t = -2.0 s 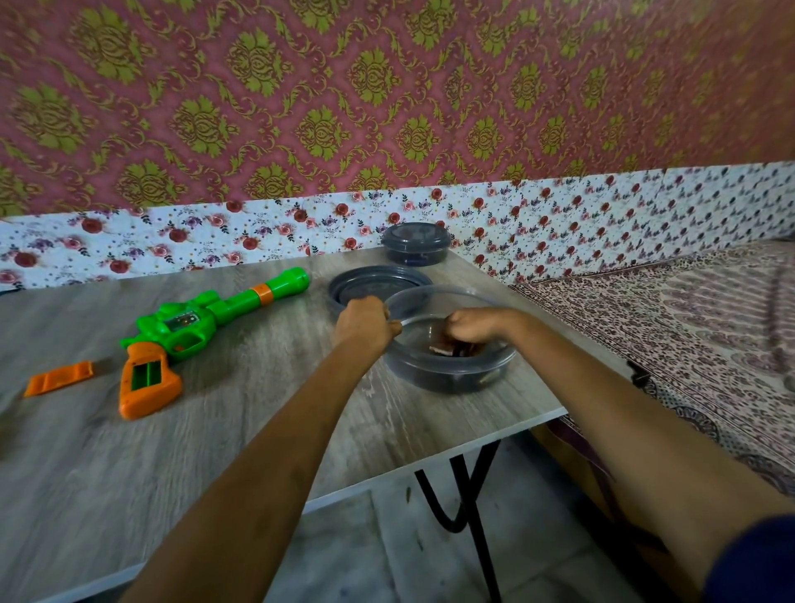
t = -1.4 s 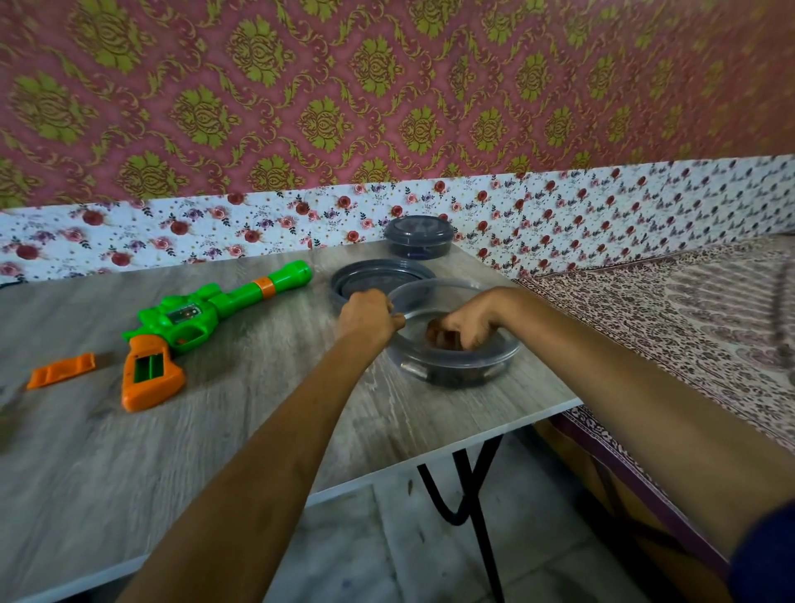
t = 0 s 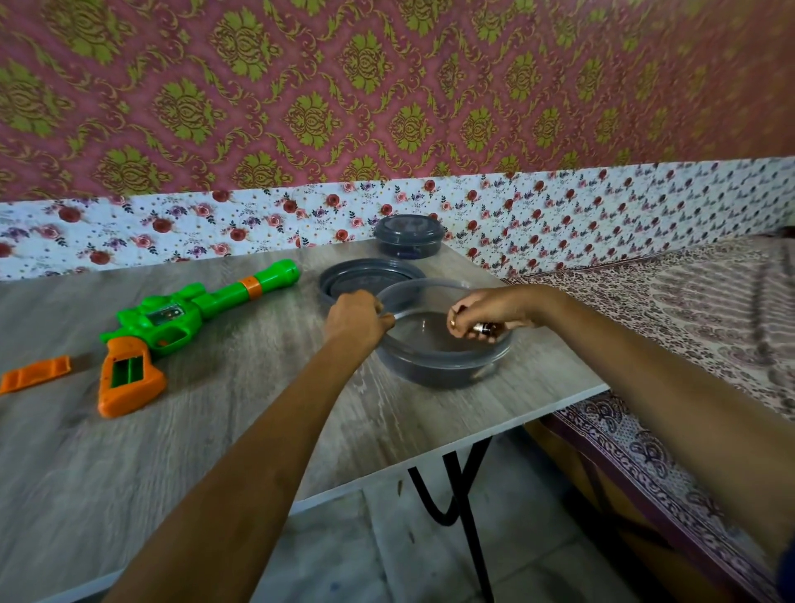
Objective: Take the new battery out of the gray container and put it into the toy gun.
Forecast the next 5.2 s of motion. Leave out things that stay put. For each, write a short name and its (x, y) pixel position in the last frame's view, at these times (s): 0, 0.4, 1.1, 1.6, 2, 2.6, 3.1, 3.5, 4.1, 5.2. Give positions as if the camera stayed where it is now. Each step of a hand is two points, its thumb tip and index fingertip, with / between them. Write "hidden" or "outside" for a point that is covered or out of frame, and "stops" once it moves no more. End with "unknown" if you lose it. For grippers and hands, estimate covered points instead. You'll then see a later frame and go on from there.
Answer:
green and orange toy gun: (176, 318) (176, 318) (176, 318) (176, 318) (176, 318) (168, 313) (182, 291) (179, 291) (186, 292) (170, 293)
bunch of AA batteries: (482, 328) (462, 339) (459, 333) (377, 301) (225, 361) (215, 345) (226, 338) (186, 326) (178, 339) (232, 349)
left hand: (390, 315)/(381, 318) (388, 314)/(382, 324) (390, 315)/(385, 320) (295, 303)/(299, 308) (96, 355)/(86, 374) (140, 351)/(128, 372) (145, 336)/(135, 326) (151, 329)/(155, 328) (151, 326)/(160, 329) (136, 325)/(140, 329)
right hand: (455, 336)/(450, 338) (472, 349)/(461, 358) (446, 343)/(458, 359) (340, 274)/(342, 289) (214, 354)/(199, 340) (204, 346)/(191, 334) (218, 320)/(209, 314) (172, 314)/(171, 306) (148, 338)/(160, 339) (220, 331)/(217, 325)

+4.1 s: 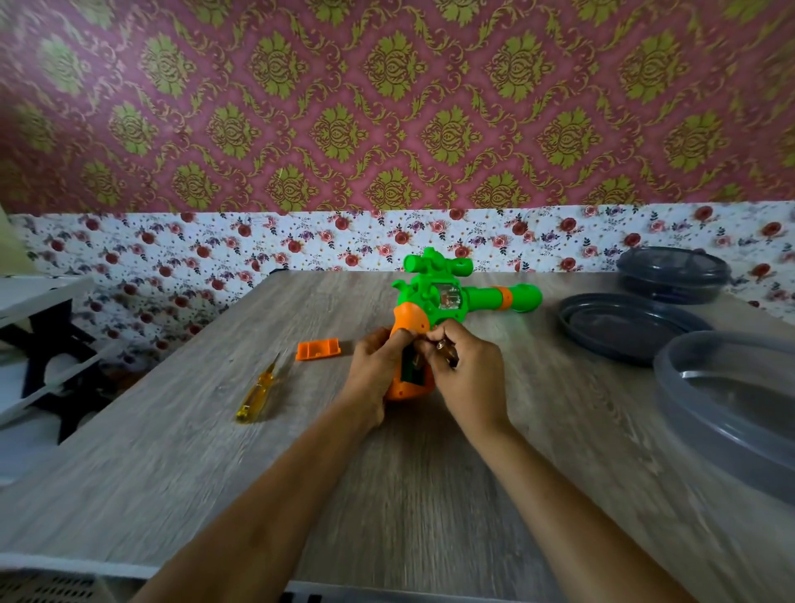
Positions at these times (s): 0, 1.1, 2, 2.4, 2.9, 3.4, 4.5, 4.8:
green and orange toy gun: (445, 301) (428, 300) (439, 298) (437, 299) (420, 300) (454, 303) (410, 311) (416, 311)
bunch of AA batteries: (443, 348) (489, 371) (431, 341) (420, 346) (396, 350) (424, 360) (470, 361) (455, 339)
left hand: (416, 329)/(419, 333) (401, 325)/(399, 329) (397, 319)/(409, 324) (390, 318)/(405, 325) (378, 319)/(398, 327) (408, 328)/(433, 335) (376, 322)/(393, 322) (381, 318)/(402, 320)
right hand: (420, 341)/(427, 344) (480, 348)/(478, 341) (436, 345)/(428, 329) (414, 347)/(424, 343) (400, 359)/(387, 339) (422, 338)/(440, 340) (462, 359)/(446, 337) (453, 335)/(448, 308)

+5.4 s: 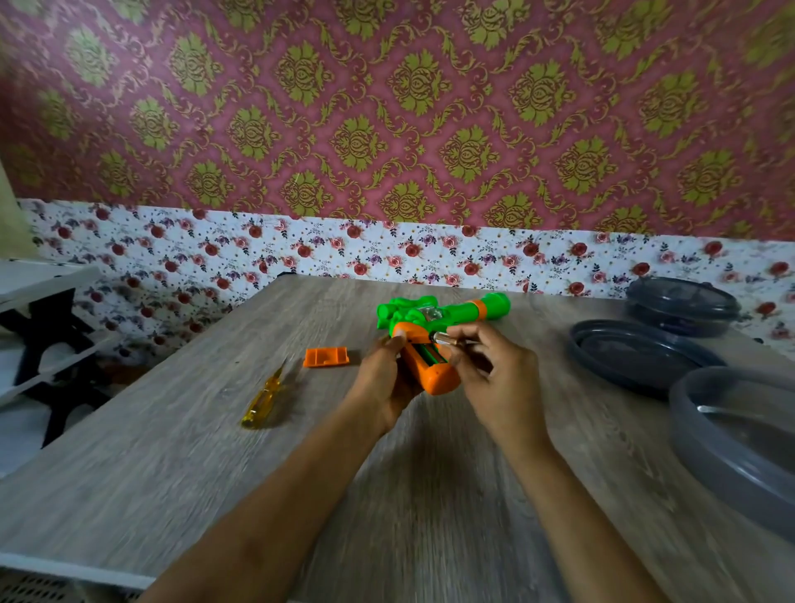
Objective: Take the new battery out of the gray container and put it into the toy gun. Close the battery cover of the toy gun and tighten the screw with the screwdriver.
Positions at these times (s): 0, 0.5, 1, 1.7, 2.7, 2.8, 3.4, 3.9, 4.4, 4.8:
green and orange toy gun: (431, 320) (434, 320) (437, 323) (451, 312) (470, 314) (479, 314) (486, 312) (501, 309) stops
orange battery cover: (327, 357) (327, 357) (327, 357) (327, 357) (342, 355) (340, 352) (370, 322) (427, 368) (441, 375) (447, 378)
bunch of AA batteries: (452, 342) (435, 353) (434, 359) (431, 367) (452, 391) (453, 386) (448, 377) (456, 378) (461, 380) (465, 380)
left hand: (404, 335)/(418, 338) (407, 335)/(426, 338) (411, 338)/(432, 343) (410, 338)/(424, 343) (331, 347)/(332, 328) (332, 359)/(340, 345) (355, 311)/(353, 303) (421, 358)/(424, 350) (434, 370)/(433, 360) (441, 371)/(435, 359)
right hand: (446, 346)/(445, 329) (441, 347)/(440, 332) (438, 358)/(435, 349) (428, 369)/(480, 332) (447, 365)/(462, 348) (450, 365)/(464, 346) (450, 361)/(456, 345) (459, 357)/(479, 348) stops

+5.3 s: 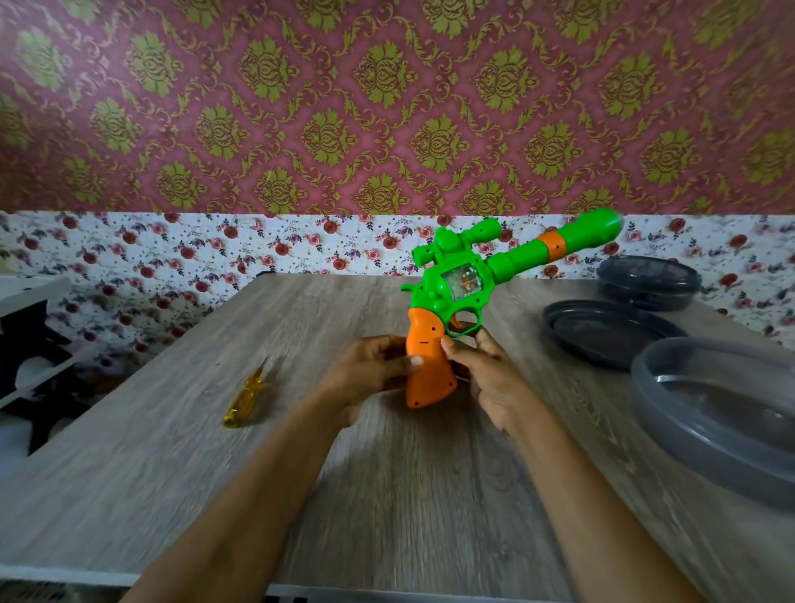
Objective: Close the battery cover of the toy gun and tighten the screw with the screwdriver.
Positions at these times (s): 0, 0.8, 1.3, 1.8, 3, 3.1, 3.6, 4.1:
green and orange toy gun: (462, 285) (476, 283) (474, 285) (475, 287) (480, 294) (480, 296) (470, 293) (464, 297)
left hand: (421, 356)/(425, 344) (349, 356)/(356, 351) (352, 359)/(360, 365) (361, 362)/(366, 358) (360, 354)/(378, 342) (329, 351)/(355, 338) (302, 356)/(323, 334) (282, 357)/(300, 352)
right hand: (435, 341)/(437, 324) (441, 353)/(445, 335) (439, 353)/(443, 335) (441, 354)/(443, 336) (444, 352)/(453, 337) (445, 353)/(454, 340) (434, 351)/(448, 337) (430, 354)/(440, 340)

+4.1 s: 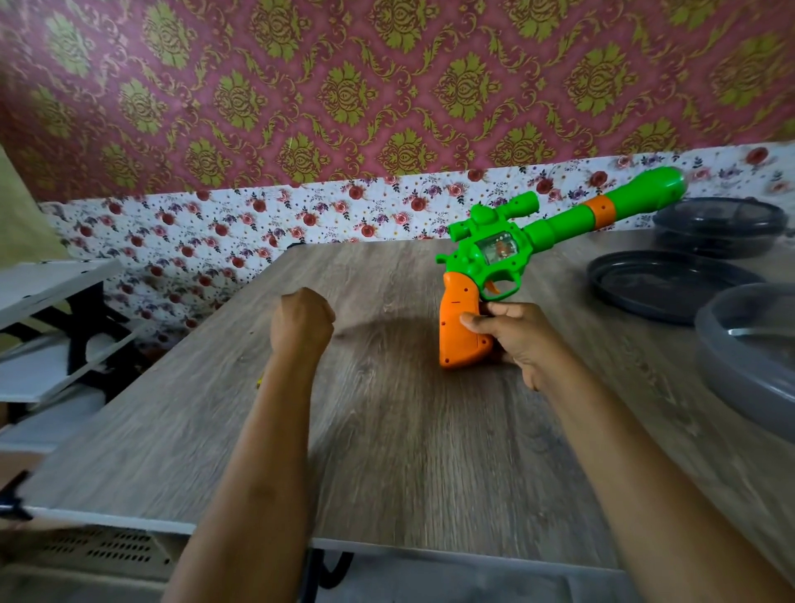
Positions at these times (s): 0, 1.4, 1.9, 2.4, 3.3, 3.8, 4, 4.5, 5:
green and orange toy gun: (497, 251) (495, 258) (498, 268) (502, 271) (505, 277) (502, 277) (503, 277) (496, 279) (490, 275)
tiny metal screw: hidden hidden (434, 305) (438, 313) (417, 448) (424, 447) (426, 450) (431, 311) (435, 314)
left hand: (311, 324)/(330, 318) (379, 306)/(374, 299) (433, 303)/(418, 288) (435, 309)/(427, 301) (398, 435)/(411, 423) (426, 441)/(429, 442) (430, 427)/(428, 436) (424, 309)/(431, 310) (428, 312)/(437, 310)
right hand: (461, 314)/(472, 300) (460, 319)/(463, 307) (452, 310)/(457, 309) (454, 314)/(461, 313) (456, 317)/(469, 312) (456, 316)/(466, 304) (457, 317)/(467, 304) (451, 318)/(458, 307) (447, 309)/(455, 302)

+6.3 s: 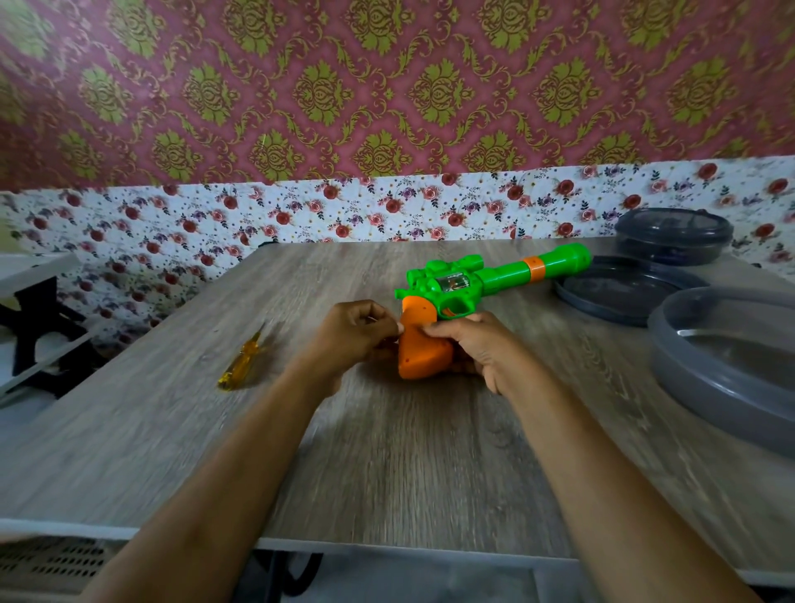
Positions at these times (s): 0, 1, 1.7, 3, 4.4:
green and orange toy gun: (453, 286) (461, 284) (483, 282) (500, 252) (501, 253)
orange battery cover: (419, 339) (421, 343) (443, 344) (453, 328) (453, 328)
yellow screwdriver: (242, 359) (261, 282) (385, 269) (425, 298) (413, 294)
tiny metal screw: (402, 328) hidden (427, 328) (441, 325) (441, 325)
left hand: (404, 326)/(401, 328) (254, 283)/(246, 275) (379, 245)/(355, 221) (425, 279)/(413, 259) (426, 276)/(398, 256)
right hand: (415, 326)/(423, 321) (420, 339)/(415, 331) (446, 335)/(454, 331) (458, 326)/(451, 311) (458, 323)/(453, 311)

